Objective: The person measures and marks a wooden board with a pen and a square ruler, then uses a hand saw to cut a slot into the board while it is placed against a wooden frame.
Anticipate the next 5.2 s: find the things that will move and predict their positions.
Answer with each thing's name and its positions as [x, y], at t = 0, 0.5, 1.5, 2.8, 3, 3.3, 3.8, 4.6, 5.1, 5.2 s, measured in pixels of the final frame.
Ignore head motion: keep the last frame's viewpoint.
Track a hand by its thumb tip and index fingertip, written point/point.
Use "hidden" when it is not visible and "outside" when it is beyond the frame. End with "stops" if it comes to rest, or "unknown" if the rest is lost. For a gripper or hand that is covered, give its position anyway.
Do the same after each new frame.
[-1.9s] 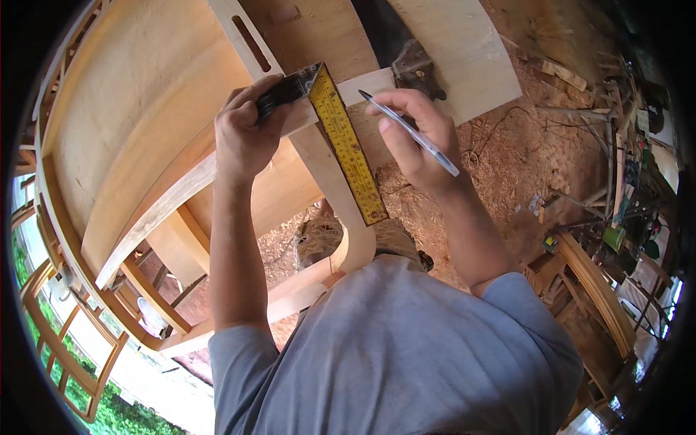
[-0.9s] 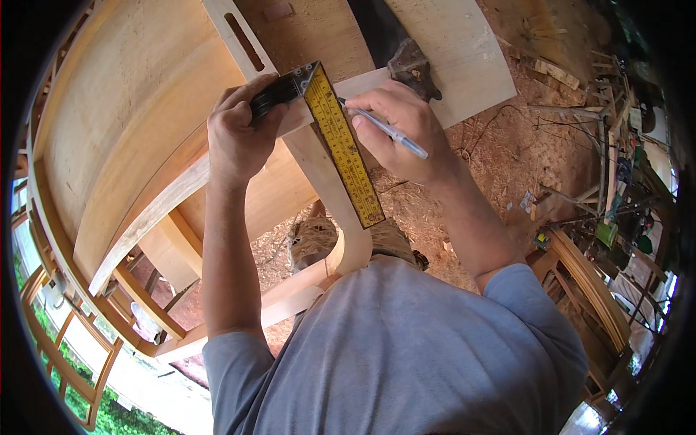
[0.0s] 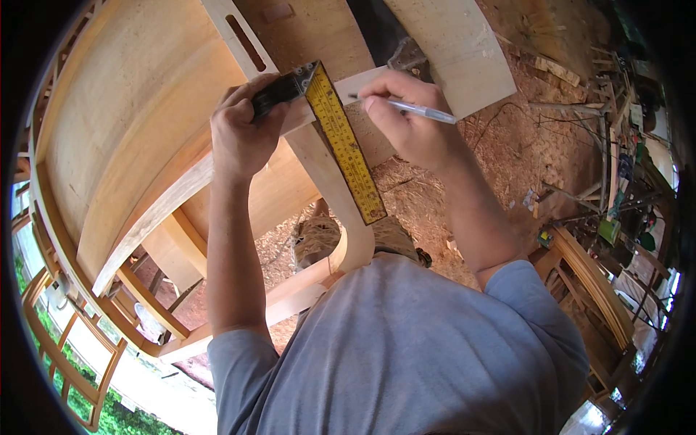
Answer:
yellow try square with black handle: [337, 129] [337, 129] [339, 126] [386, 183] [388, 180] [387, 178] [387, 179] [387, 181] [387, 187] [386, 187]
ballpoint pen: [405, 108] [381, 107] [370, 39] [462, 167] [451, 197] [431, 206] [424, 208] [423, 207] [434, 209] [428, 204]
long curved wooden board: [204, 172] [205, 171] [202, 175] [251, 212] stops
left hand: [279, 105]/[277, 91] [280, 106]/[279, 91] [284, 99]/[277, 87] [349, 175]/[331, 175] [349, 177]/[332, 177] [350, 179]/[332, 176] [348, 180]/[330, 179] [350, 177]/[335, 172] [346, 175]/[328, 179] [347, 173]/[329, 176]
right hand: [366, 105]/[363, 97] [356, 97]/[353, 87] [346, 40]/[349, 37] [441, 148]/[440, 130] [427, 183]/[428, 163] [410, 191]/[408, 175] [404, 191]/[403, 172] [404, 189]/[403, 171] [408, 188]/[405, 178] [407, 181]/[405, 172]

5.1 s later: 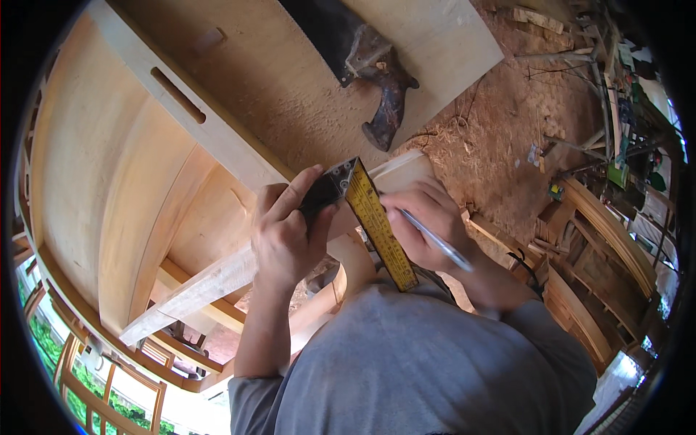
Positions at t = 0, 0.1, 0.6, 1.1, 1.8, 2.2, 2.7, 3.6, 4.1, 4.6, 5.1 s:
yellow try square with black handle: [373, 214] [373, 217] [376, 229] [374, 231] [383, 103] [443, 20] [402, 12] [419, 23] stops
ballpoint pen: [428, 234] [420, 230] [408, 147] [402, 139] [450, 154] hidden hidden hidden hidden hidden hidden
long curved wooden board: [241, 269] [241, 268] [242, 270] [239, 276] [235, 294] [217, 264] [149, 266] [133, 252] stops
hand saw with wooden handle: [339, 38] [339, 38] [339, 38] [339, 38] [339, 38] [339, 38] [339, 38] [311, 11] [332, 84] [359, 108] outside
left hand: [327, 209]/[307, 220] [327, 207]/[307, 216] [329, 197]/[311, 199] [329, 191]/[310, 196] [310, 151]/[273, 157] [268, 249]/[235, 212] [203, 195]/[188, 194] [290, 263]/[287, 263] [315, 265]/[303, 262] [251, 290]/[247, 289] [251, 295]/[244, 288]
right hand: [395, 214]/[390, 205] [393, 207]/[388, 200] [387, 177]/[389, 176] [384, 177]/[385, 173] [420, 129]/[421, 120] [446, 38]/[446, 35] [408, 45]/[403, 40] [303, 45]/[308, 37] [341, 65]/[358, 52] [330, 64]/[338, 51] [414, 2]/outside

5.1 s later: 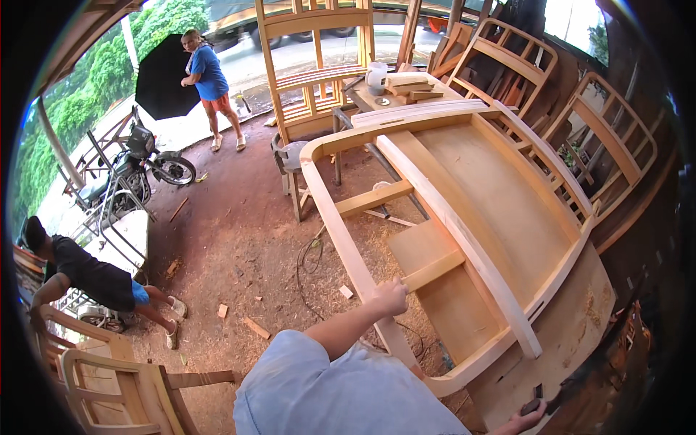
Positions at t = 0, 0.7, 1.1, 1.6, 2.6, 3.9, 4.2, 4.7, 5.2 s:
hand saw with wooden handle: [579, 381] [589, 350] [576, 324] [582, 328] [565, 326] [558, 325] [559, 323] [565, 349] [566, 352]
right hand: [544, 399]/[542, 397] [567, 391]/[550, 388] [564, 357]/[548, 351] [570, 354]/[565, 347] [560, 351]/[552, 341] [555, 339]/[549, 331] [557, 336]/[555, 325] [564, 356]/[555, 352] [563, 358]/[554, 354]

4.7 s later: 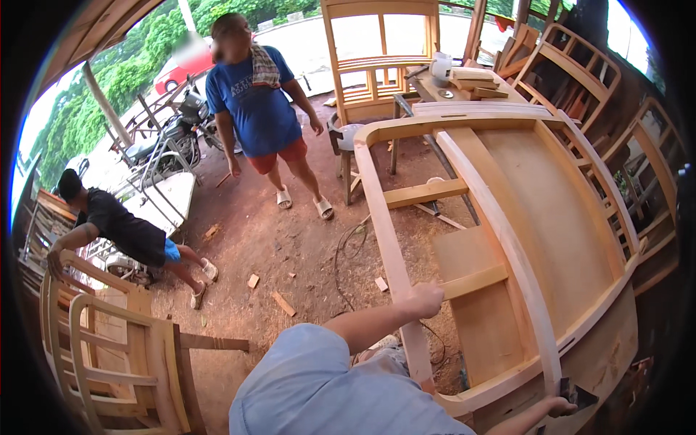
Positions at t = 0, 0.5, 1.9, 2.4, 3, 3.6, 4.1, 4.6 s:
long curved wooden board: [514, 248] [514, 248] [514, 248] [514, 248] [514, 248] [514, 248] [509, 282] [513, 275]
hand saw with wooden handle: [580, 396] [580, 399] [577, 397] [579, 396] [575, 404] outside [534, 409] [529, 407]
left hand: [437, 307]/[434, 301] [436, 305]/[436, 302] [433, 305]/[431, 301] [436, 307]/[430, 301] [436, 302]/[432, 300] [491, 298]/[489, 289] [564, 359]/[547, 344] [562, 367]/[548, 344]
right hand: [577, 404]/[570, 397] [575, 406]/[568, 399] [575, 404]/[569, 396] [575, 406]/[571, 396] [575, 412]/[576, 398] outside outside outside

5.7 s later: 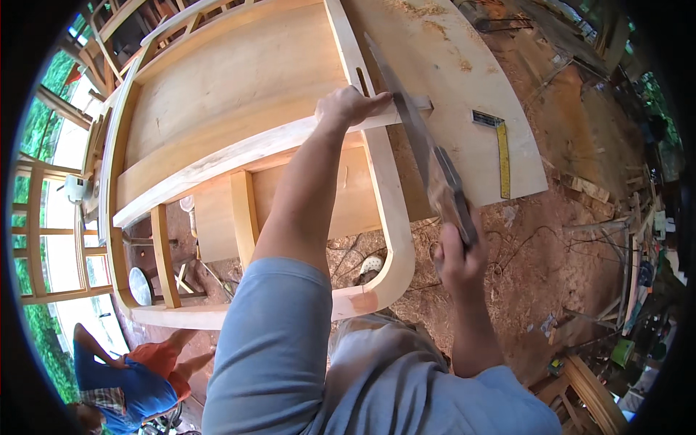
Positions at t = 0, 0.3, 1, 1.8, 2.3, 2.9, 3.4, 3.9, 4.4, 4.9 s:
long curved wooden board: [270, 141] [269, 143] [266, 145] [267, 143] [271, 138] [264, 140] [261, 149] [256, 150] [269, 140] [266, 138]
hand saw with wooden handle: [426, 152] [428, 155] [424, 147] [417, 129] [407, 95] [399, 88] [402, 83] [393, 89] [448, 226] [434, 182]
left hand: [392, 99]/[356, 111] [392, 99]/[357, 109] [389, 100]/[353, 114] [369, 95]/[354, 103] [372, 97]/[360, 100] [375, 96]/[363, 101] [375, 96]/[362, 107] [377, 92]/[354, 109] [371, 92]/[357, 106] [365, 93]/[353, 107]
right hand: [448, 227]/[455, 199] [460, 243]/[466, 211] [455, 213]/[454, 190] [437, 193]/[439, 171] [428, 153]/[431, 140] [421, 132]/[422, 126] [427, 130]/[437, 107] [410, 124]/[420, 102] [470, 321]/[487, 285] [458, 257]/[471, 221]

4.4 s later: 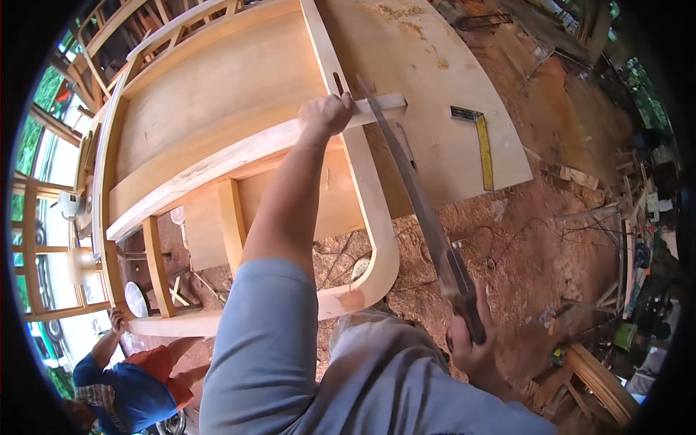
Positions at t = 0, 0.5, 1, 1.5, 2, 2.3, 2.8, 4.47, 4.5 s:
hand saw with wooden handle: [427, 217] [408, 175] [364, 88] [414, 195] [385, 121] [416, 195] [368, 85] [427, 223] [424, 214]
left hand: [347, 95]/[336, 110] [341, 96]/[332, 111] [360, 108]/[336, 113] [347, 130]/[334, 118] [352, 124]/[337, 111] [349, 126]/[340, 112] [359, 129]/[344, 112] [350, 125]/[340, 113] [350, 125]/[340, 113]
right hand: [456, 311]/[471, 274] [438, 246]/[449, 211] [386, 129]/[392, 112] [452, 299]/[461, 263] [408, 179]/[417, 147] [451, 268]/[454, 235] [393, 128]/[402, 106] [454, 298]/[457, 263] [453, 295]/[455, 260]

